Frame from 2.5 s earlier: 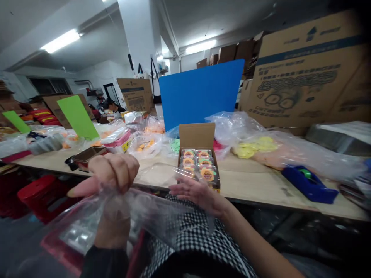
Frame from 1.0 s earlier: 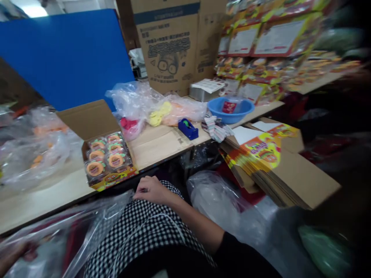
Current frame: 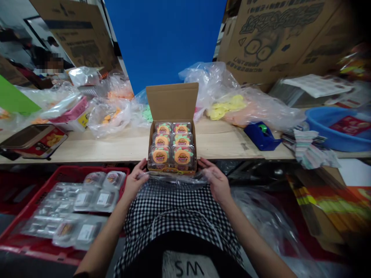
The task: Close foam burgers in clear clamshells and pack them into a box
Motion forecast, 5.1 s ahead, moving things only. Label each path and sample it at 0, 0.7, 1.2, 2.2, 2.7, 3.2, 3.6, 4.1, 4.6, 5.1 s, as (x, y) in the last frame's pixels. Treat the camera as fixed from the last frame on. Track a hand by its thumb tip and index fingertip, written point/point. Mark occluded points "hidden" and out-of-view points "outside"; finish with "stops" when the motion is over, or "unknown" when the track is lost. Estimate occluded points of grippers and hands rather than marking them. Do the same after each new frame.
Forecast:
clear plastic wrapping bag: (173, 180) (168, 186) (172, 188) (176, 195) (178, 197) (176, 180) (173, 168) (171, 160) (167, 150) (168, 149)
left hand: (148, 176)/(145, 179) (137, 168)/(135, 171) (135, 172)/(136, 178) (143, 184)/(148, 189) (144, 197)/(142, 205) (144, 185)/(146, 183) (143, 173)/(147, 172) (144, 139)/(145, 141) (149, 122)/(150, 126) (142, 137)/(143, 141)
right hand: (207, 171)/(207, 174) (208, 190)/(206, 186) (235, 192)/(214, 189) (217, 184)/(216, 193) (216, 180)/(214, 188) unknown

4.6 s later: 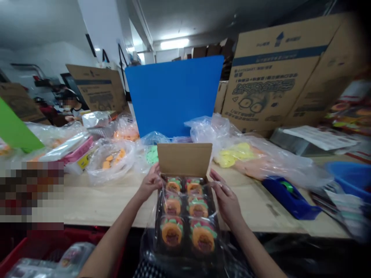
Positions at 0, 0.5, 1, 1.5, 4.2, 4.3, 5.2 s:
foam burger in clear clamshell: (172, 235) (172, 235) (172, 235) (172, 235) (194, 233) (190, 236) (184, 232)
yellow burger display box: (185, 210) (187, 220) (189, 223) (189, 218) (193, 212) (189, 212) (185, 209)
clear plastic wrapping bag: (185, 230) (189, 234) (196, 257) (193, 242) (197, 234) (195, 236) (190, 230)
left hand: (162, 184)/(162, 186) (155, 211)/(154, 213) (154, 215)/(162, 215) (156, 200)/(162, 200) (177, 185)/(173, 177) (175, 184)/(175, 181) (161, 187)/(165, 185)
right hand: (216, 186)/(211, 188) (229, 200)/(225, 203) (234, 204)/(226, 209) (237, 200)/(230, 200) (223, 177)/(218, 178) (227, 193)/(224, 192) (217, 192)/(216, 195)

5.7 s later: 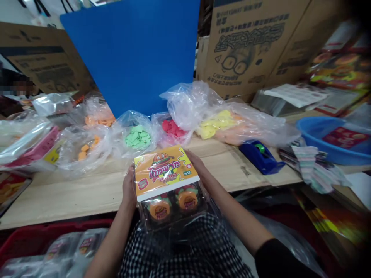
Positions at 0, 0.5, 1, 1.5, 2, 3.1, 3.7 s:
foam burger in clear clamshell: (159, 210) (157, 211) (151, 238) hidden hidden hidden hidden
yellow burger display box: (169, 185) (170, 183) (172, 196) (168, 171) (161, 170) (166, 173) (166, 173)
clear plastic wrapping bag: (173, 201) (170, 191) (160, 153) (151, 129) (158, 194) (172, 253) (178, 253)
left hand: (134, 168)/(138, 165) (134, 149)/(134, 155) (118, 128)/(120, 134) (96, 95)/(105, 105) (140, 196)/(140, 204) outside/(129, 262) outside/(140, 264)
right hand: (185, 152)/(181, 153) (182, 142)/(185, 145) (191, 128)/(195, 132) (191, 97)/(197, 103) (179, 193)/(182, 198) outside outside

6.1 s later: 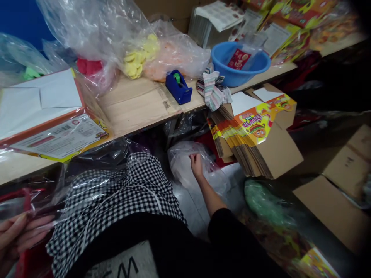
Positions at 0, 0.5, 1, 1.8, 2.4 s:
clear plastic wrapping bag: hidden hidden (73, 176) (35, 169) (4, 127)
right hand: (192, 155)/(191, 156) (191, 161)/(190, 160) (182, 160)/(187, 153) (121, 149)/(115, 147) (66, 86)/(76, 95)

